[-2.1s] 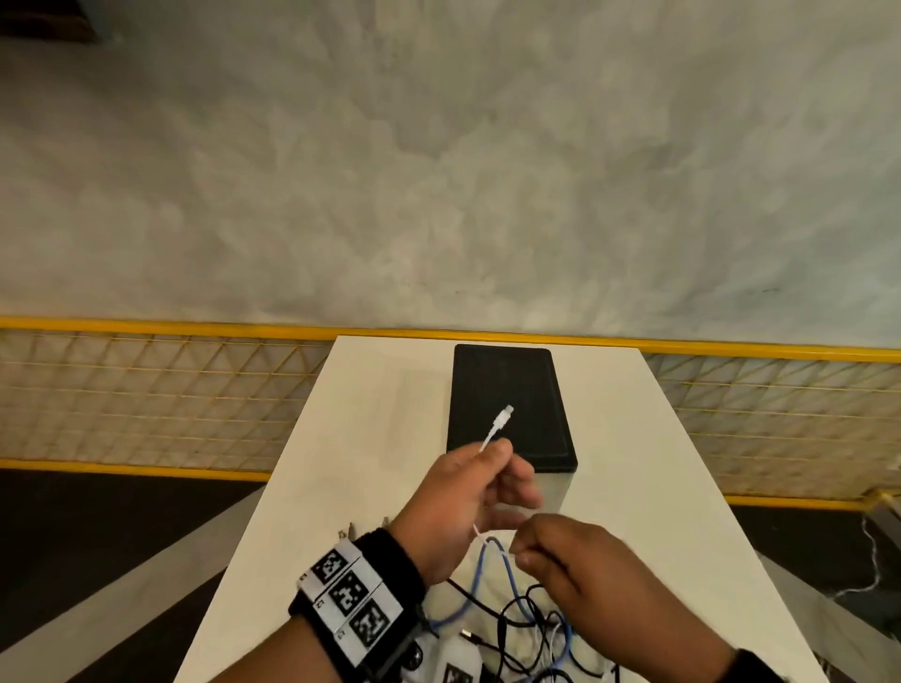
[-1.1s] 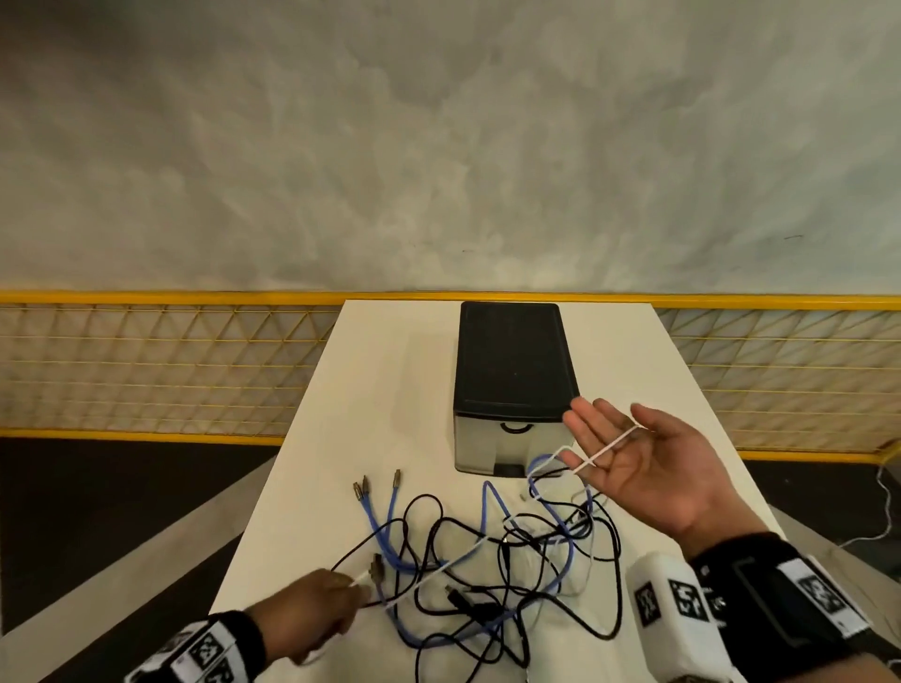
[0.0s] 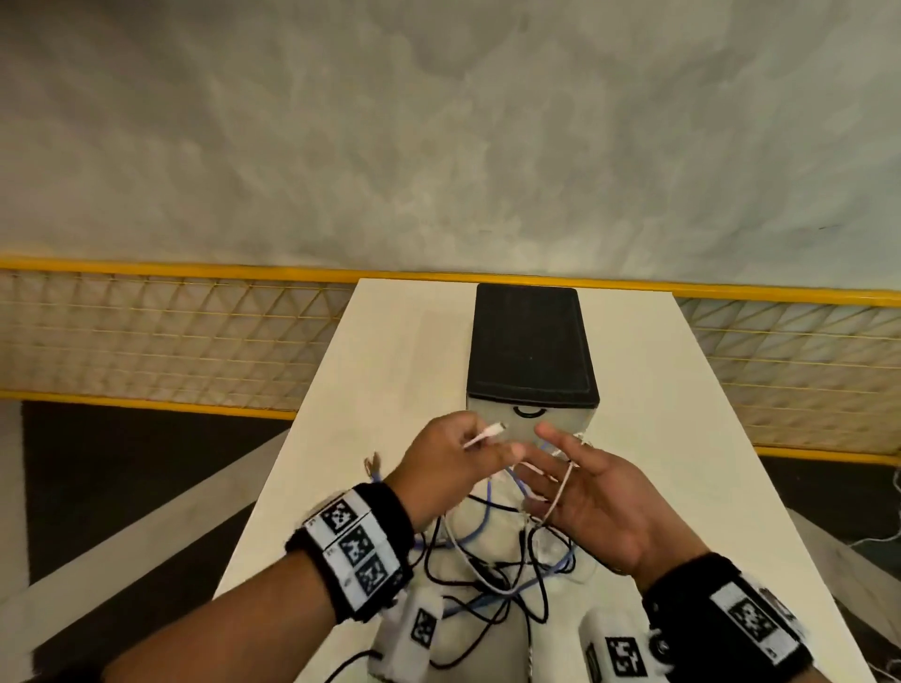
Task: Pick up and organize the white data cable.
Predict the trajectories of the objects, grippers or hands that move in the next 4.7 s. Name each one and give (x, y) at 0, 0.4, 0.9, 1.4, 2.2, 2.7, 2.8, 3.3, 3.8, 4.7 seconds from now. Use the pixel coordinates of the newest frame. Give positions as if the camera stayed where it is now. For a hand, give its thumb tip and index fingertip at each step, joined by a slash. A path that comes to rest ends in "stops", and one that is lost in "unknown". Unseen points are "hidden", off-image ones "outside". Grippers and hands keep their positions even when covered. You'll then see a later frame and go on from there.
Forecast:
white data cable: (524, 556) (573, 513) (427, 588) (456, 528) (521, 445) (526, 471) (515, 472) (452, 508) (484, 589) (386, 571)
left hand: (523, 448)/(491, 459) (524, 581)/(502, 581) (445, 569)/(411, 580) (465, 408)/(476, 437) (504, 362)/(539, 377) (491, 407)/(513, 436) (475, 405)/(492, 437) (372, 398)/(353, 438) (551, 501)/(531, 499) (342, 351)/(350, 399)
right hand: (558, 438)/(534, 433) (611, 431)/(590, 418) (578, 459)/(568, 454) (548, 453)/(549, 463) (555, 421)/(562, 406) (544, 414)/(531, 424) (544, 422)/(548, 435) (613, 399)/(588, 399) (592, 407)/(570, 407) (592, 556)/(567, 554)

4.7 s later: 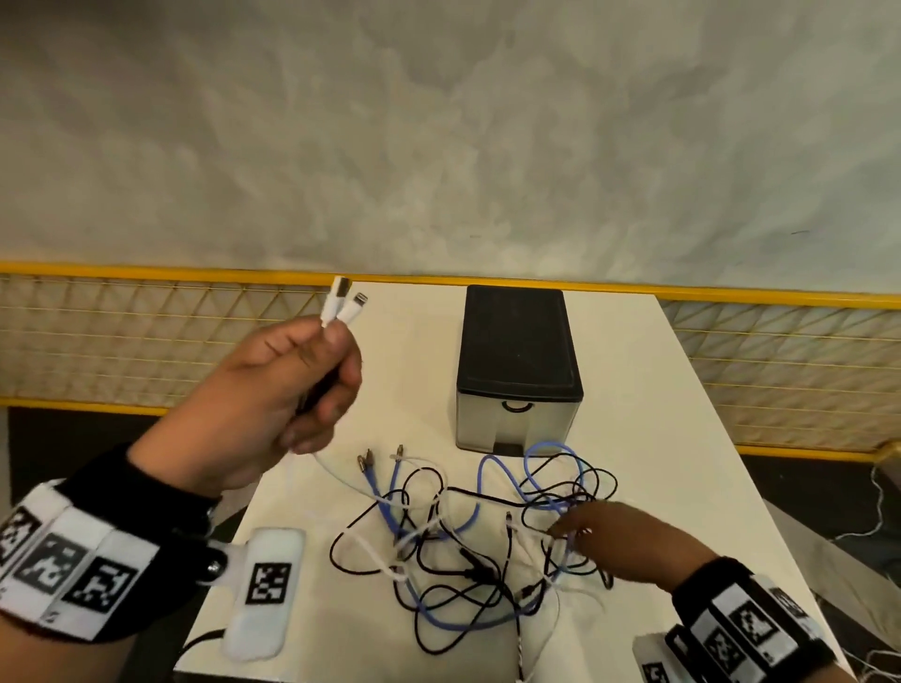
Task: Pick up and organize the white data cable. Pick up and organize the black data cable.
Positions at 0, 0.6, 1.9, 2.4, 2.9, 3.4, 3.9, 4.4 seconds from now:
white data cable: (380, 528) (301, 559) (286, 533) (374, 546) (390, 567) (413, 487) (486, 446) (421, 387)
thick black data cable: (476, 566) (476, 566) (476, 566) (476, 566) (464, 586) (544, 479) (529, 433) (487, 391)
left hand: (341, 330)/(347, 378) (280, 411)/(286, 445) (298, 431)/(294, 459) (359, 440)/(346, 470) (386, 455)/(373, 482) (377, 386)/(386, 417) (540, 358)/(530, 347) (408, 258)/(404, 273)
right hand: (575, 539)/(552, 538) (493, 422)/(478, 426) (408, 409)/(413, 388) (579, 513)/(579, 519) (468, 567)/(473, 531) (511, 419)/(514, 399) (529, 349)/(523, 330) (540, 454)/(538, 463)

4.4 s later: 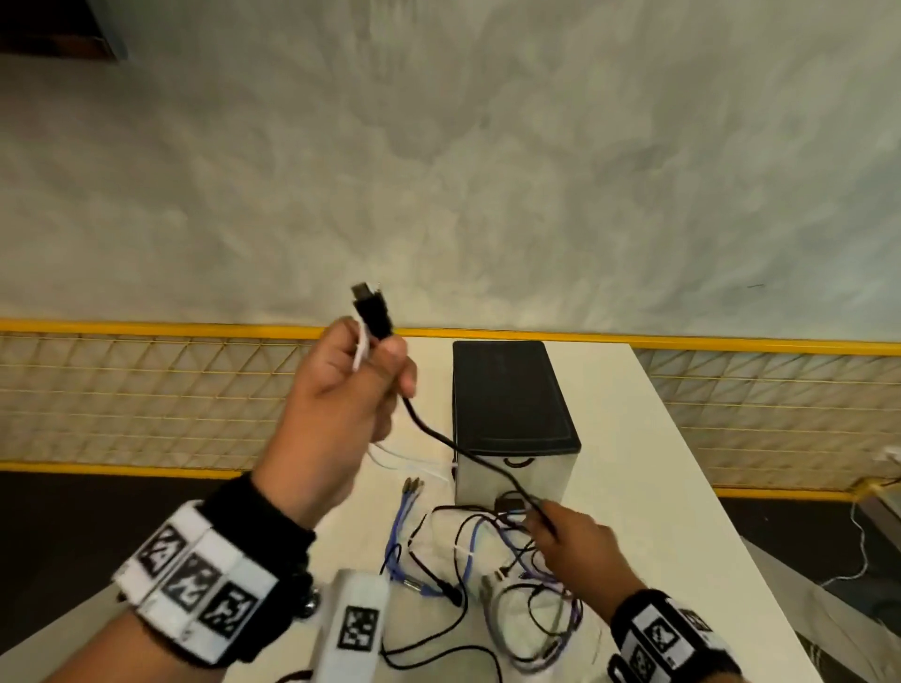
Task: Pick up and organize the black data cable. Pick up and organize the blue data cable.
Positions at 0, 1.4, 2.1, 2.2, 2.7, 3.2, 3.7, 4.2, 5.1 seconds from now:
white data cable: (408, 468) (337, 594) (437, 682) (418, 662) (478, 633) (414, 663) (495, 584) (427, 635) (470, 518)
thick black data cable: (472, 458) (442, 557) (472, 632) outside outside outside (504, 665) (441, 631) (487, 593)
black USB cable: hidden hidden hidden hidden hidden hidden hidden (484, 597) (502, 463)
left hand: (394, 340)/(391, 357) (326, 443)/(317, 467) outside/(416, 680) (411, 674)/(390, 645) (531, 573)/(527, 557) outside/(410, 672) (510, 615)/(485, 609) (432, 575)/(410, 625) (484, 436)/(493, 441)
right hand: (527, 518)/(525, 527) (556, 508)/(553, 514) (563, 503)/(549, 497) (554, 506)/(544, 502) (528, 505)/(505, 505) (539, 511)/(523, 509) (528, 495)/(518, 493) (504, 587)/(485, 574) (508, 465)/(496, 491)

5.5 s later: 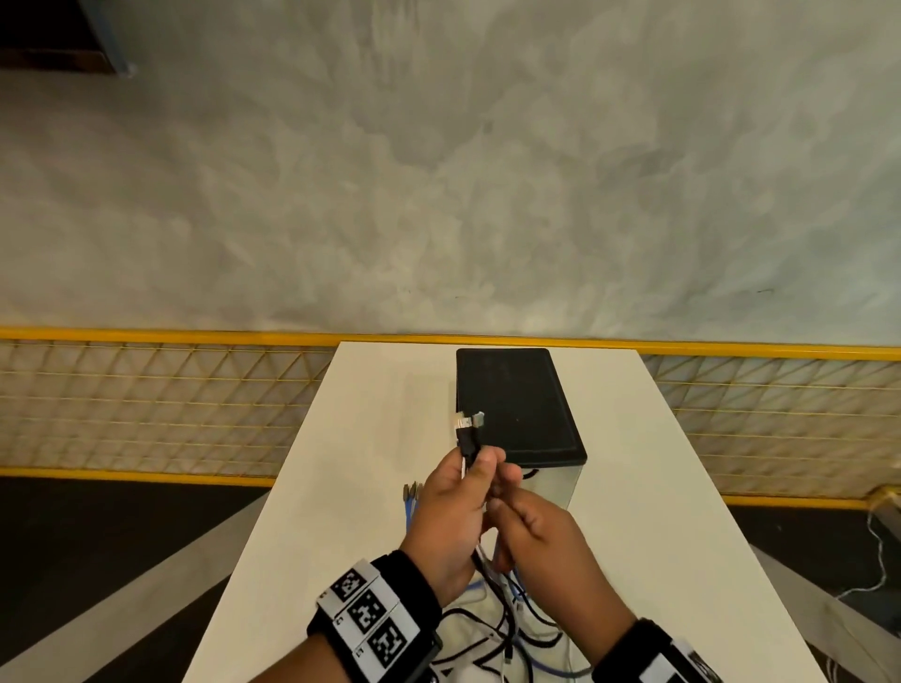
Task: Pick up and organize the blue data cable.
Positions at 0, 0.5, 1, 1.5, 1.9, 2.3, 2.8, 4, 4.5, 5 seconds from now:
white data cable: (481, 563) (471, 587) (296, 661) (503, 677) (426, 670) (502, 660) (445, 650) (384, 586) (471, 567) (428, 555)
thick black data cable: (493, 617) (472, 636) outside (467, 669) (393, 647) (466, 667) outside (398, 629) (477, 595) (455, 590)
blue data cable: (524, 634) (524, 634) (524, 634) (524, 634) (524, 634) (524, 634) (524, 634) (471, 516) (531, 527) (501, 490)
black USB cable: (500, 563) (504, 532) (429, 571) (488, 609) (506, 592) (487, 622) outside (431, 594) (499, 575) (484, 564)
left hand: (486, 451)/(502, 459) (460, 463)/(472, 479) (335, 560)/(290, 565) (504, 562)/(507, 558) outside/(395, 681) (514, 578)/(504, 573) (438, 596)/(395, 599) (396, 461)/(379, 480) (502, 437)/(511, 438) (392, 431)/(398, 462)
right hand: (492, 501)/(484, 527) (517, 510)/(495, 517) (563, 480)/(559, 500) (494, 512)/(470, 517) (555, 490)/(536, 496) (502, 502)/(474, 506) (525, 671)/(507, 670) (510, 485)/(511, 476) (512, 410)/(531, 381) (558, 487)/(589, 500)

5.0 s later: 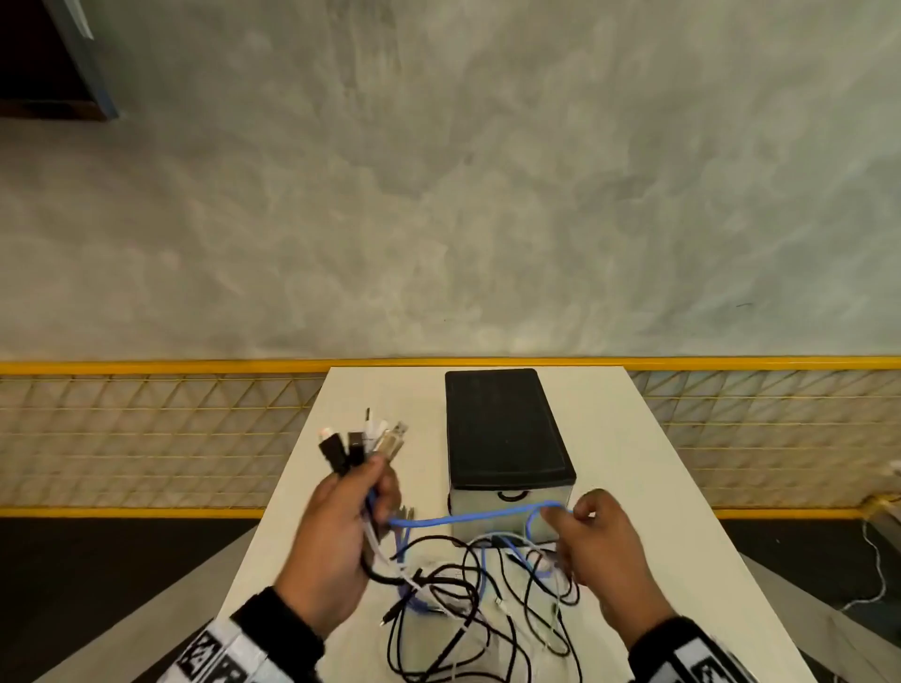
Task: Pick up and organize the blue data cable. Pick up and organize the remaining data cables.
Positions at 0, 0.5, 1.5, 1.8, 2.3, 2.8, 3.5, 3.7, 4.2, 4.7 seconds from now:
white data cable: (415, 584) (238, 675) hidden hidden (446, 666) (441, 646) (433, 622) (432, 618) (415, 603) (427, 607)
thick black data cable: (443, 620) outside outside (467, 681) (402, 661) outside (377, 645) (365, 642) (355, 642) (440, 642)
blue data cable: (472, 517) (427, 582) (455, 674) (475, 664) outside outside (434, 662) (421, 666) (417, 638) (437, 633)
black USB cable: (472, 591) (398, 616) outside outside (454, 639) (451, 621) (448, 598) (449, 594) (440, 574) (467, 600)
thin black data cable: hidden hidden hidden hidden hidden hidden (546, 640) (546, 640) (528, 650) (517, 560)
left hand: (378, 458)/(384, 490) (248, 537)/(240, 563) (437, 662)/(425, 644) (522, 571)/(515, 562) (386, 580)/(360, 582) (498, 622)/(490, 598) (336, 482)/(310, 522) (314, 482)/(298, 531) (340, 501)/(322, 544) (478, 510)/(476, 509)
right hand: (546, 508)/(577, 521) (584, 479)/(574, 487) (533, 508)/(513, 507) (511, 505)/(478, 514) (533, 486)/(521, 485) (538, 477)/(517, 482) outside (552, 566)/(549, 582) (526, 613)/(531, 604) (516, 532)/(511, 520)

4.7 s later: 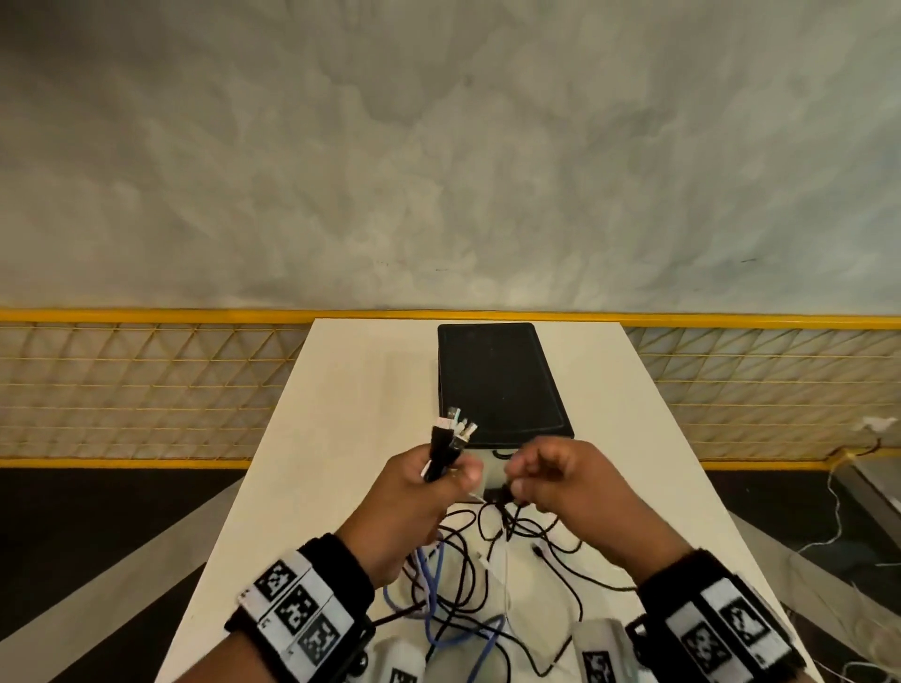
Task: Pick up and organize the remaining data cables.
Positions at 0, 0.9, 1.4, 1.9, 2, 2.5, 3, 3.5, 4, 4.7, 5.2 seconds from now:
white data cable: (422, 570) (438, 545) (380, 484) (396, 522) (399, 530) (417, 574) hidden hidden hidden hidden hidden
thick black data cable: (436, 606) (457, 598) (403, 545) (434, 629) (422, 556) (367, 576) (362, 586) (387, 585) (439, 555) (387, 492) (437, 621)
blue data cable: (434, 599) (450, 583) (434, 561) (465, 626) (430, 546) (444, 559) (414, 561) (427, 576) (454, 554) (410, 545) (426, 606)
black USB cable: (465, 563) (480, 575) (457, 545) (487, 648) (476, 638) (423, 539) (407, 525) (426, 529) (460, 533) (433, 559) (467, 573)
thin black data cable: (518, 524) (490, 487) (464, 514) (539, 672) (525, 671) (479, 597) (443, 573) (468, 606) (466, 607) (464, 608) (482, 629)
thin black data cable: (598, 580) (598, 580) (598, 580) (598, 580) (598, 580) (598, 580) (606, 489) (609, 510) (618, 473) (431, 458) (510, 534)
left hand: (477, 472)/(474, 470) (476, 434)/(466, 436) (334, 369)/(368, 388) (426, 412)/(421, 461) (374, 385)/(366, 435) (243, 362)/(276, 433) (327, 438)/(282, 471) (356, 407)/(357, 458) (496, 408)/(486, 413) (242, 290)/(266, 318) (487, 438)/(481, 414)
right hand: (515, 493)/(511, 481) (472, 511)/(465, 510) (523, 602)/(516, 606) (409, 581)/(411, 503) (424, 584)/(418, 555) (525, 533)/(521, 524) (520, 521)/(517, 522) (536, 611)/(529, 597) (513, 402)/(507, 415) (518, 520)/(536, 534) (491, 449)/(496, 469)

